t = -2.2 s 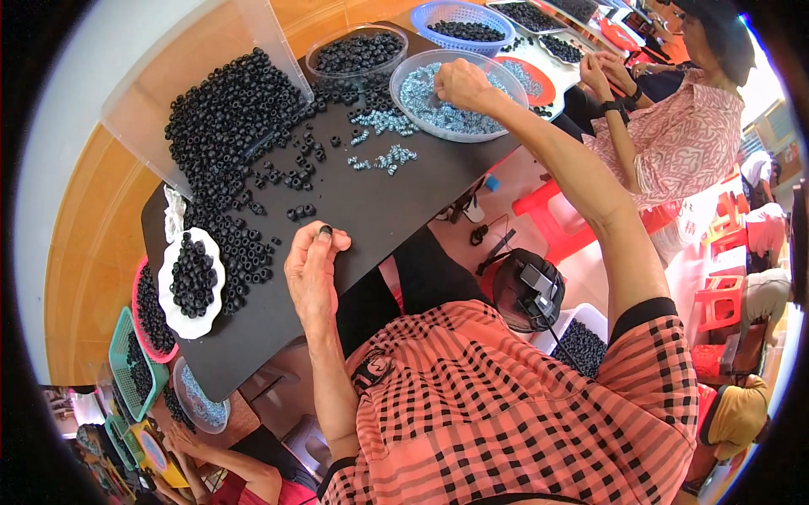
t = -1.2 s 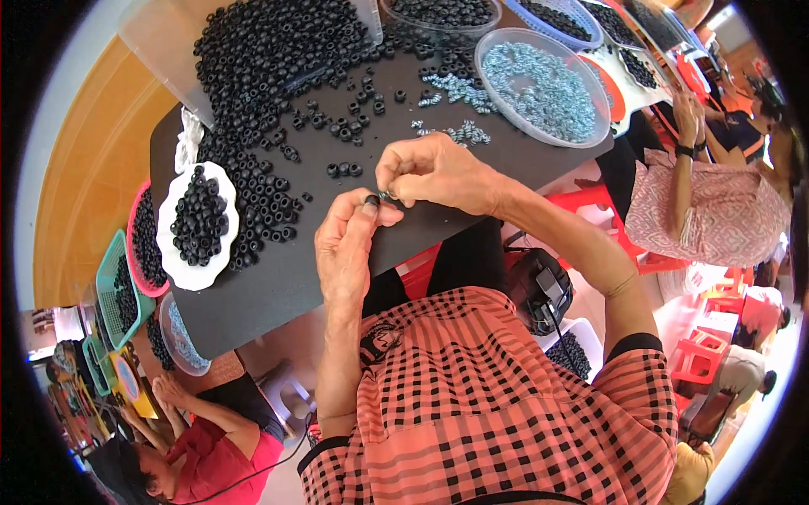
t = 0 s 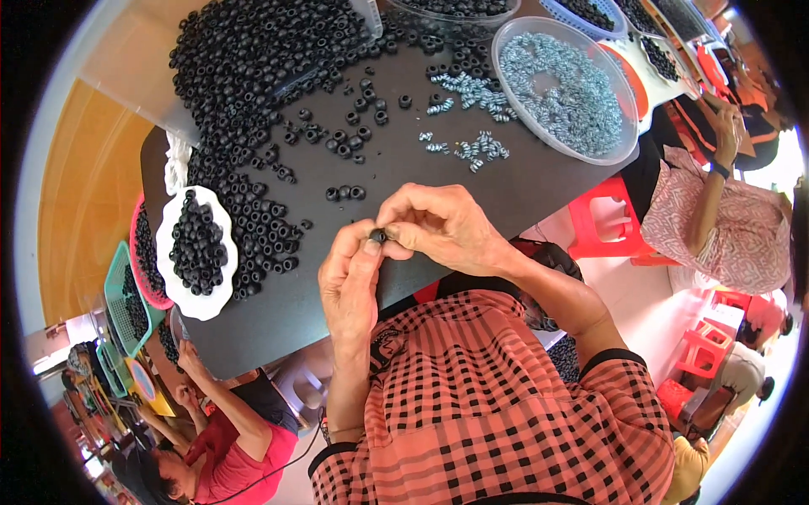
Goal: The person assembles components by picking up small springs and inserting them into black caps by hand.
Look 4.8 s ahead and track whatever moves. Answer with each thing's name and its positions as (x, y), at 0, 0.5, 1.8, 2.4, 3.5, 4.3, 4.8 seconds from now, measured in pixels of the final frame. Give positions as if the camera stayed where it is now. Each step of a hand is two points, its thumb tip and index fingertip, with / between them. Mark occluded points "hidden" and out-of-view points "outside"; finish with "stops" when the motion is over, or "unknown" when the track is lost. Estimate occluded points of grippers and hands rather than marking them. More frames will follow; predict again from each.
black plastic cap: (378, 235) (396, 248) (366, 247) (370, 252) (373, 234) stops
small blue metal spring: (387, 234) hidden (368, 245) hidden hidden hidden hidden
left hand: (368, 243)/(382, 225) (391, 250)/(403, 238) (363, 252)/(372, 236) (365, 254)/(379, 238) (362, 241)/(375, 224) (361, 239)/(374, 225) (359, 238)/(379, 217)
right hand: (393, 228)/(387, 224) (398, 234)/(395, 231) (380, 237)/(368, 238) (387, 245)/(374, 242) (380, 246)/(358, 216) stops

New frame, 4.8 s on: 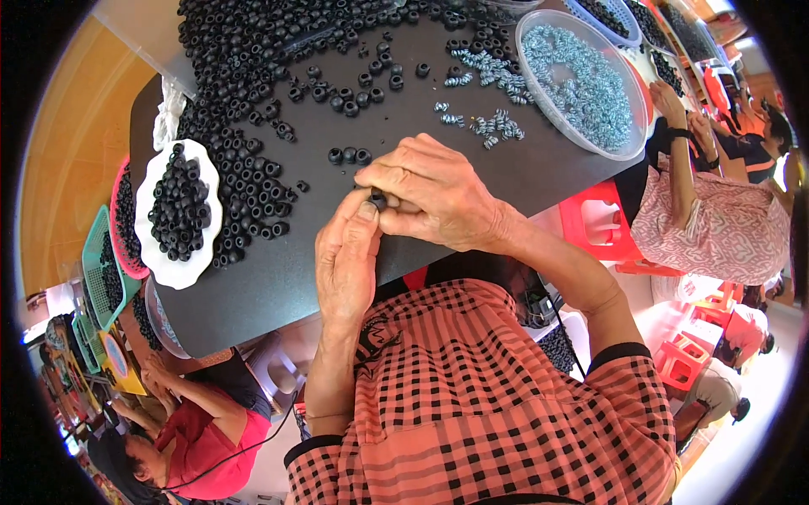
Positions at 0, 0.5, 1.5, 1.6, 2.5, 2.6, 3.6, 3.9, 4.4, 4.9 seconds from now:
left hand: (361, 202)/(384, 183) (364, 196)/(385, 196) (363, 212)/(388, 215) (366, 215)/(391, 221) (395, 222)/(409, 224) (392, 222)/(407, 222) (367, 202)/(394, 210) (372, 199)/(397, 198) (366, 193)/(397, 197) (362, 194)/(394, 186)
right hand: (383, 210)/(364, 180) (384, 208)/(371, 180) (386, 201)/(386, 191) (385, 203)/(390, 194) (386, 211)/(420, 208) (386, 210)/(420, 207) (386, 213)/(377, 186) (388, 209)/(376, 181) (386, 206)/(374, 180) (389, 201)/(382, 175)

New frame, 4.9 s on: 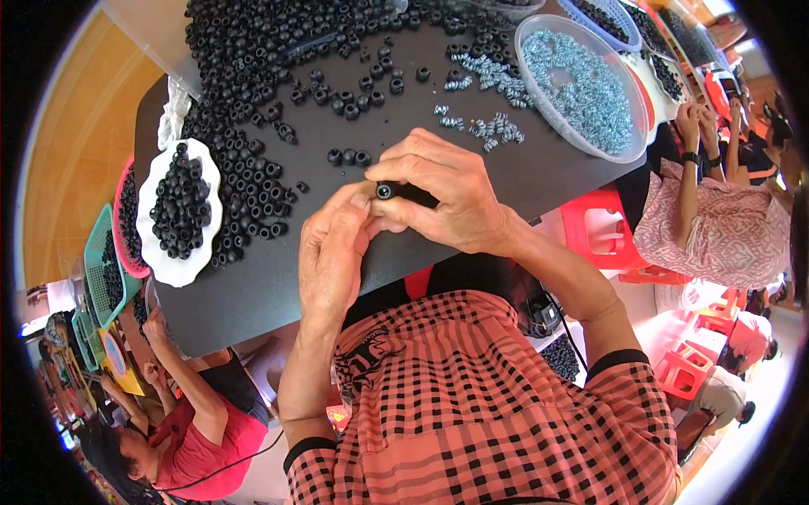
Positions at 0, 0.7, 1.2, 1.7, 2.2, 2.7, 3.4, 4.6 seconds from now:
black plastic cap: (386, 191) (369, 172) hidden hidden hidden hidden hidden hidden
left hand: (356, 193)/(389, 187) (354, 217)/(372, 208) (368, 219)/(385, 213) (365, 220)/(381, 212) (361, 219)/(377, 214) (364, 217)/(380, 213) (365, 217)/(381, 213) (346, 217)/(365, 210)
right hand: (383, 202)/(376, 175) (371, 185)/(359, 160) outside (481, 72)/(472, 67) (505, 115)/(502, 109) (505, 122)/(496, 115) (490, 114)/(487, 106) (404, 191)/(401, 175)

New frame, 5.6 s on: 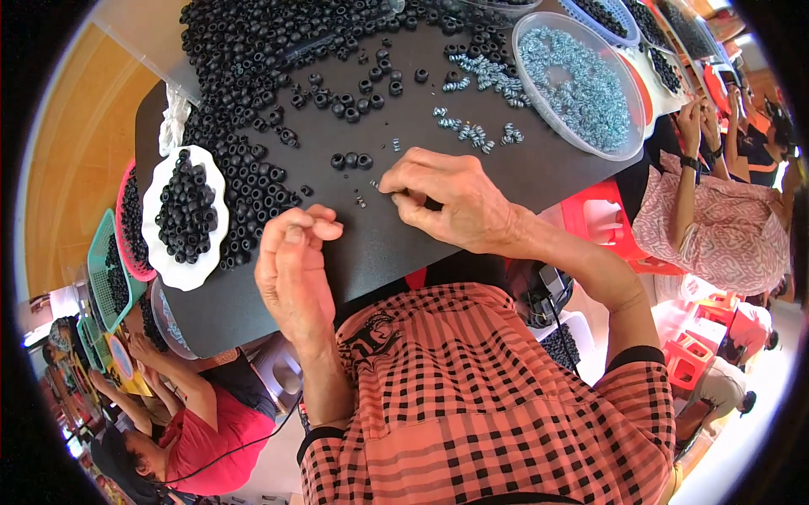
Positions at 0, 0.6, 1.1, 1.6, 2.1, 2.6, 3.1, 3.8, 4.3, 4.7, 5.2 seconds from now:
black plastic cap: (338, 162) (338, 162) (332, 157) (338, 205) (360, 223) (373, 213) (356, 217) (358, 218) (359, 217) (351, 216) (349, 217)
small blue metal spring: (374, 184) (374, 184) (374, 184) (374, 184) (374, 184) (374, 184) hidden hidden hidden (351, 222) (346, 218)
left hand: (292, 231)/(307, 216) (294, 206)/(295, 190) (327, 170)/(331, 141) (346, 219)/(341, 192) (369, 237)/(357, 213) (371, 224)/(370, 197) (353, 224)/(360, 208) (358, 225)/(361, 209) (357, 223)/(360, 207) (349, 219)/(350, 198) (342, 224)/(348, 203)
right hand: (406, 193)/(394, 186) (390, 197)/(388, 187) (389, 199)/(388, 190) (404, 172)/(397, 162) (399, 196)/(393, 186) (391, 216)/(385, 210) (396, 180)/(388, 170) (381, 177)/(372, 162) (400, 182)/(389, 173) (368, 214)/(361, 207) (376, 208)/(368, 201)

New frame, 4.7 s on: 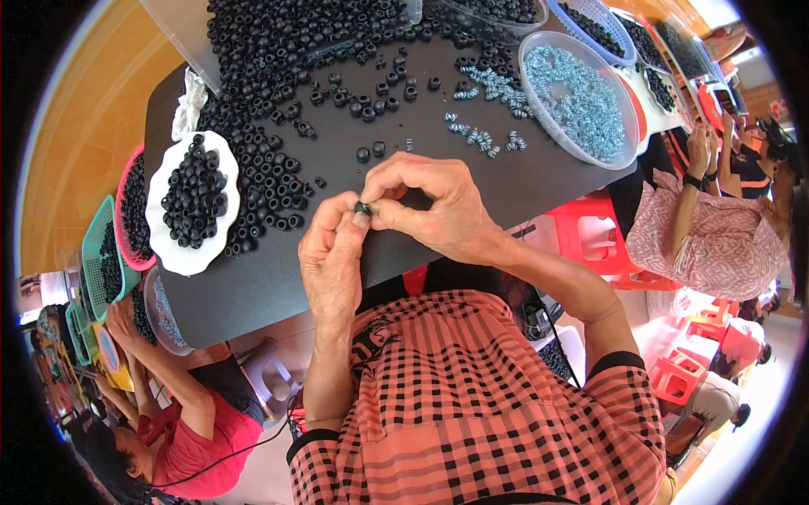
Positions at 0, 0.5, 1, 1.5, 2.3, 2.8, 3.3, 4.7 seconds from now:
black plastic cap: (362, 208) (360, 209) (354, 228) (371, 237) (389, 260) (359, 233) (366, 233) (372, 244)
small blue metal spring: (367, 207) (361, 207) (357, 227) (369, 239) (389, 259) (359, 232) (365, 232) (369, 243)
left hand: (359, 212)/(360, 192) (353, 216)/(359, 197) (349, 235)/(355, 217) (370, 243)/(380, 225) (384, 264)/(395, 247) (356, 242)/(364, 226) (362, 239)/(369, 227) (368, 252)/(377, 238)
right hand: (379, 205)/(373, 198) (387, 201)/(380, 193) (413, 223)/(402, 213) (404, 249)/(381, 236) (411, 236)/(393, 227) (409, 235)/(394, 229) (407, 232)/(391, 227) (316, 155)/(308, 151)

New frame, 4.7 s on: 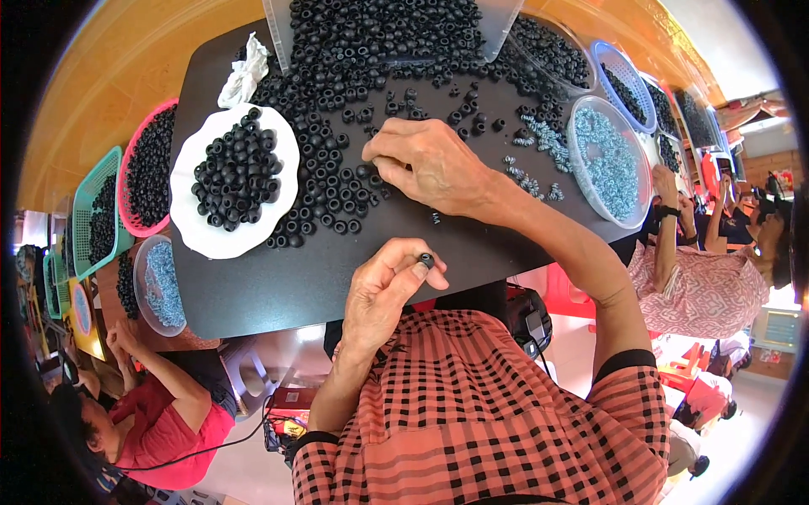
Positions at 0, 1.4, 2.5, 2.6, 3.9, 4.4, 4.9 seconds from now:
black plastic cap: (426, 260) (416, 253) (423, 248) (422, 248) (429, 245) (429, 239) (421, 235)
left hand: (421, 267)/(432, 255) (412, 258)/(425, 247) (416, 253)/(428, 241) (413, 252)/(427, 242) (415, 243)/(430, 229) (415, 243)/(430, 231) (409, 242)/(422, 227)
right hand: (383, 163)/(375, 157) (431, 223)/(423, 218) (445, 255)/(441, 247) (444, 254)/(442, 249) (427, 251)/(432, 231) (430, 248)/(430, 225) (430, 246)/(425, 222)

